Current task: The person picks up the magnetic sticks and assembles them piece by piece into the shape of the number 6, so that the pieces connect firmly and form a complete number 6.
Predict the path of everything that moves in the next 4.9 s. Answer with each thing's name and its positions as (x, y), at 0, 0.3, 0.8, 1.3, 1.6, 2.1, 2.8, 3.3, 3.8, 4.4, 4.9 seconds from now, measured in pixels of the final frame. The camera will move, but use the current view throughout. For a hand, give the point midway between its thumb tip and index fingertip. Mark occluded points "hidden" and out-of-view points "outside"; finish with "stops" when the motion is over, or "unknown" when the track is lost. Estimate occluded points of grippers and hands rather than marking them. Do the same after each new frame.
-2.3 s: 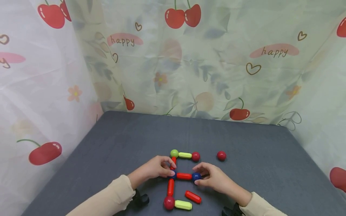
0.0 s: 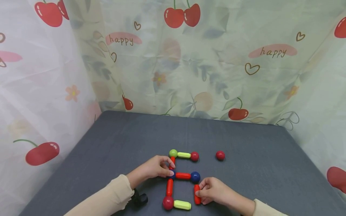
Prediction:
left hand: (174, 169) (174, 169) (174, 169) (174, 169) (174, 169) (174, 170) (173, 196) stops
right hand: (196, 190) (195, 188) (195, 187) (195, 187) (195, 187) (195, 187) (195, 187) (195, 187) (207, 163) (216, 147) (216, 154)

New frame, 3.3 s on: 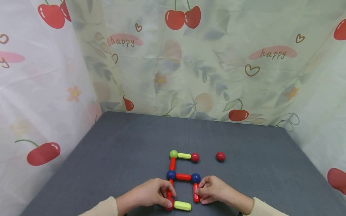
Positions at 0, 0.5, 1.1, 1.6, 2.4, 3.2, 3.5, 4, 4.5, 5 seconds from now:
red magnetic ball: (221, 157) (221, 157) (221, 157) (221, 156) (213, 160) (200, 198) (199, 207) stops
right hand: (196, 187) (207, 164) (217, 148) (216, 154) (208, 158) (195, 194) (195, 203) stops

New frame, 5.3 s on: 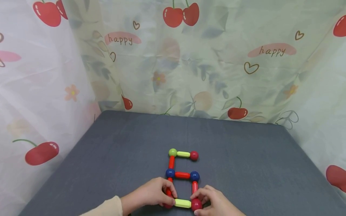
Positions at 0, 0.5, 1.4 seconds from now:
right hand: (192, 201) (192, 190) (192, 190)

